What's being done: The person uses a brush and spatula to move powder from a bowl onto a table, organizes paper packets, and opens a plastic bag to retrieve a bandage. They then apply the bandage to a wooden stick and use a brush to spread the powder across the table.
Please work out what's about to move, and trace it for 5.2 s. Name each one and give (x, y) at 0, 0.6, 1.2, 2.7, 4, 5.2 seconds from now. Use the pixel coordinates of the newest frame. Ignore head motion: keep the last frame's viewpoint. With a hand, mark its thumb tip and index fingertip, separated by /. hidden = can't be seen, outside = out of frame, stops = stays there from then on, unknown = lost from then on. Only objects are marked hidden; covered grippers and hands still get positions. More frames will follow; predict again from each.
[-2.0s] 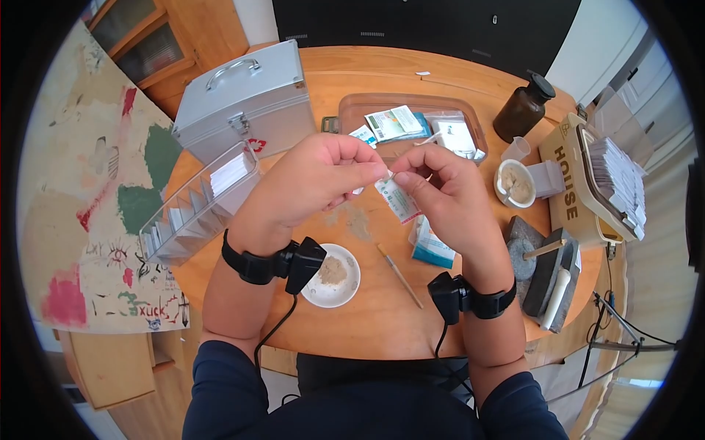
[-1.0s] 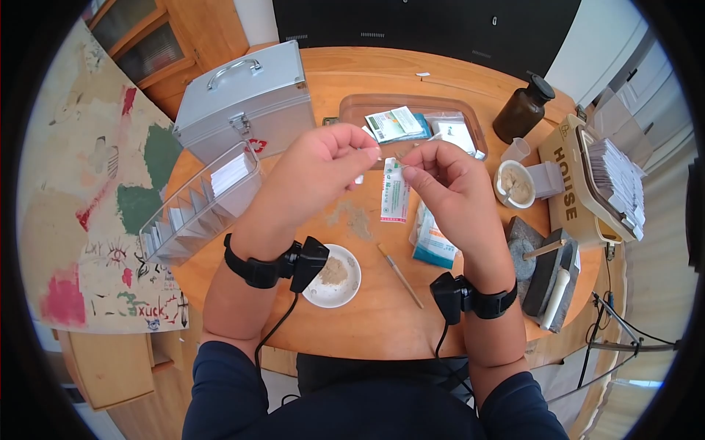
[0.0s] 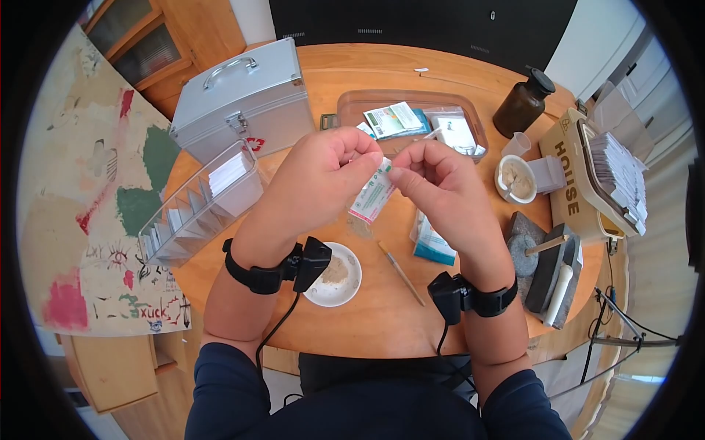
white and pink bandage wrapper: (372, 191) (395, 210) (426, 248) (370, 188) (382, 171) (385, 143)
left hand: (377, 160)/(380, 165) (359, 139)/(358, 145) (381, 122)/(376, 123) (367, 169)/(366, 167) (372, 171)/(373, 173) (318, 139)/(318, 142)
right hand: (394, 172)/(392, 169) (421, 177)/(417, 183) (450, 226)/(444, 229) (395, 187)/(391, 193) (387, 179)/(385, 176) (443, 158)/(438, 162)

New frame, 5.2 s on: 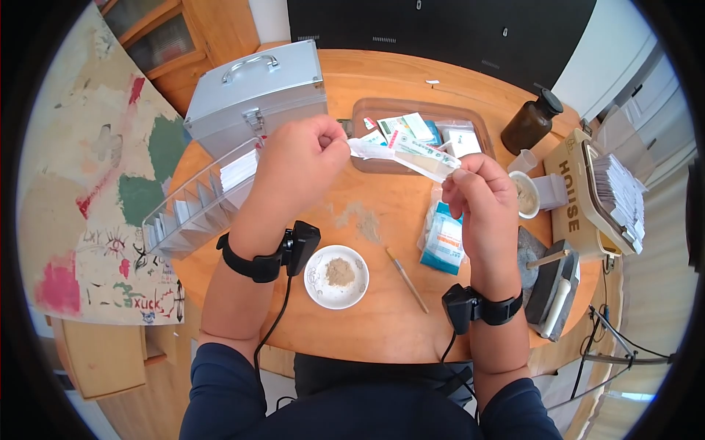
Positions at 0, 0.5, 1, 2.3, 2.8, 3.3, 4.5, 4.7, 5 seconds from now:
white and pink bandage wrapper: (403, 153) (395, 191) (392, 187) (388, 212) (384, 162) (386, 139) (403, 158) stops
adhesive bandage: (424, 164) hidden hidden hidden (419, 170) (494, 205) (461, 284) (445, 288) (439, 288)
left hand: (338, 144)/(337, 147) (395, 176)/(406, 164) (398, 173)/(394, 174) (393, 175)/(393, 178) (369, 136)/(374, 148) (375, 114)/(373, 120) (445, 288)/(457, 300) (436, 291)/(441, 302) (434, 297)/(432, 304)
right hand: (457, 171)/(452, 175) (424, 190)/(420, 194) (418, 177)/(415, 180) (412, 185)/(412, 182) (445, 176)/(446, 171) (524, 206)/(525, 203) (477, 298)/(487, 294) (463, 313)/(468, 310) (468, 312)/(463, 300)

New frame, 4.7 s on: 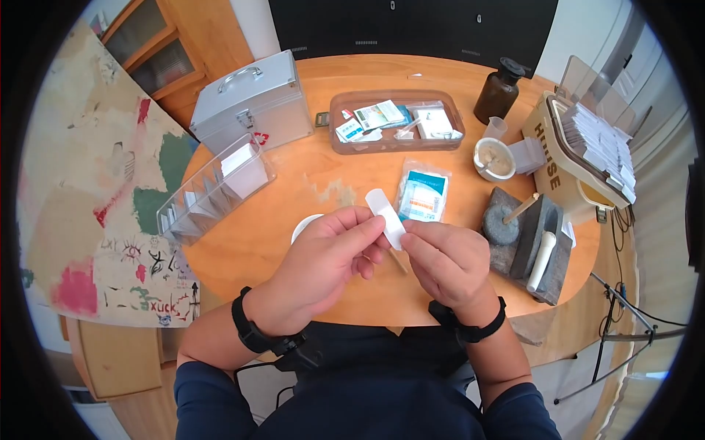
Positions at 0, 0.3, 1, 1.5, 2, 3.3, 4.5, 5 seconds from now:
adhesive bandage: (387, 218) (378, 215) (384, 218) (394, 221) (403, 241) (408, 229) stops
left hand: (375, 218)/(386, 231) (369, 219)/(373, 230) (373, 217)/(376, 228) (378, 214)/(376, 215) (391, 250)/(393, 241) (385, 246)/(383, 243) (389, 254)/(386, 251) (390, 256)/(385, 252)
right hand: (415, 248)/(410, 236) (414, 241)/(407, 229) (410, 252)/(402, 253) (410, 243)/(406, 246) (408, 241)/(405, 246) (401, 245)/(396, 246) (397, 258)/(402, 257) (399, 258)/(402, 259)

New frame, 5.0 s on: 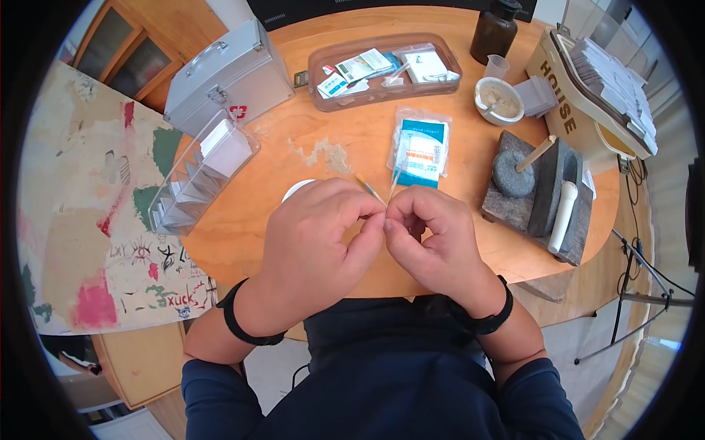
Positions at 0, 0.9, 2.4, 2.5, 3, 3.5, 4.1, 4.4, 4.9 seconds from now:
adhesive bandage: (394, 183) (393, 189) (394, 203) (393, 206) (375, 195) (377, 196) (283, 161) stops
white bandage backing paper: hidden hidden hidden hidden (386, 201) (383, 196) (372, 113) (356, 71) hidden
left hand: (377, 222)/(370, 218) (375, 224)/(374, 221) (354, 202)/(378, 176) (357, 209)/(380, 177) (352, 194)/(362, 180) (364, 200)/(373, 188) (267, 163)/(272, 150) (259, 164)/(262, 150) (257, 165)/(262, 148)
right hand: (390, 222)/(394, 224) (393, 229)/(395, 230) (430, 218)/(423, 217) (428, 218)/(422, 217) (418, 194)/(420, 191) (391, 200)/(387, 202) (382, 112)/(387, 123) (365, 68)/(373, 71) (313, 99)/(323, 105)

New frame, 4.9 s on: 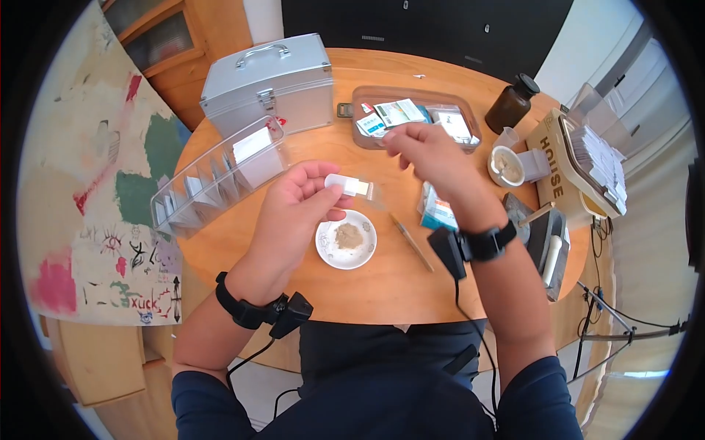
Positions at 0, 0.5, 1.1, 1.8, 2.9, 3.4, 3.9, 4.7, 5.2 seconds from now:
adhesive bandage: (356, 187) (405, 210) (443, 223) (470, 240) (585, 250) (578, 253) (521, 215) (472, 116) (483, 111)
short wooden stick: (538, 213) (538, 213) (538, 213) (538, 213) (541, 215) (548, 202) (464, 224) (437, 148) (454, 139)
white bandage backing paper: (337, 184) (387, 201) (430, 225) (386, 125) hidden hidden hidden hidden hidden
left hand: (337, 187)/(338, 171) (386, 204)/(381, 181) (430, 225)/(427, 219) (386, 121)/(386, 124) (542, 218)/(541, 207) (560, 203)/(560, 198) (485, 206)/(495, 204) (441, 123)/(462, 127) (454, 126)/(467, 136)
right hand: (390, 139)/(392, 146) (424, 215)/(417, 221) (454, 229)/(448, 230) (477, 246)/(473, 247) (590, 260)/(585, 260) (583, 260)/(578, 261) (531, 230)/(524, 224) (487, 133)/(479, 124) (496, 129)/(489, 121)

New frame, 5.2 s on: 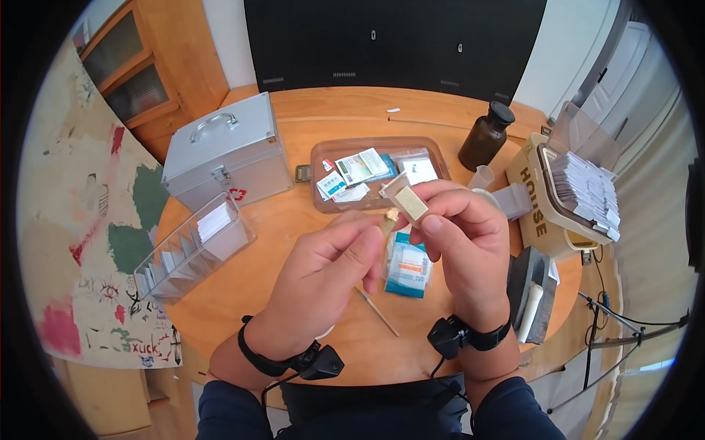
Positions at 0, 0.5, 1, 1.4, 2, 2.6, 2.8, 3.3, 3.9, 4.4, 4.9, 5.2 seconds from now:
adhesive bandage: (410, 202) (415, 208) (409, 219) (407, 224) (406, 229) (406, 230) (407, 229) (405, 231) (411, 231) (414, 244) stops
short wooden stick: (382, 233) (387, 237) (387, 237) (392, 242) (395, 248) (395, 251) (398, 251) (397, 255) (392, 266) (397, 272) stops
left hand: (372, 229)/(398, 227) (376, 235)/(391, 229) (375, 236)/(386, 234) (379, 240)/(391, 225) (389, 250)/(396, 243) (390, 256)/(400, 246) (391, 255)/(401, 242) (396, 264)/(408, 239) (386, 257)/(404, 236) (391, 264)/(408, 246) (396, 269)/(409, 253) (397, 269)/(405, 255)
right hand: (428, 223)/(417, 216) (427, 230)/(426, 226) (422, 240)/(423, 236) (419, 247)/(418, 240) (421, 249)/(421, 245) (422, 250)/(421, 248) (422, 251)/(421, 249) (424, 245)/(422, 246) (429, 245)/(429, 245) (433, 256)/(432, 262) stops

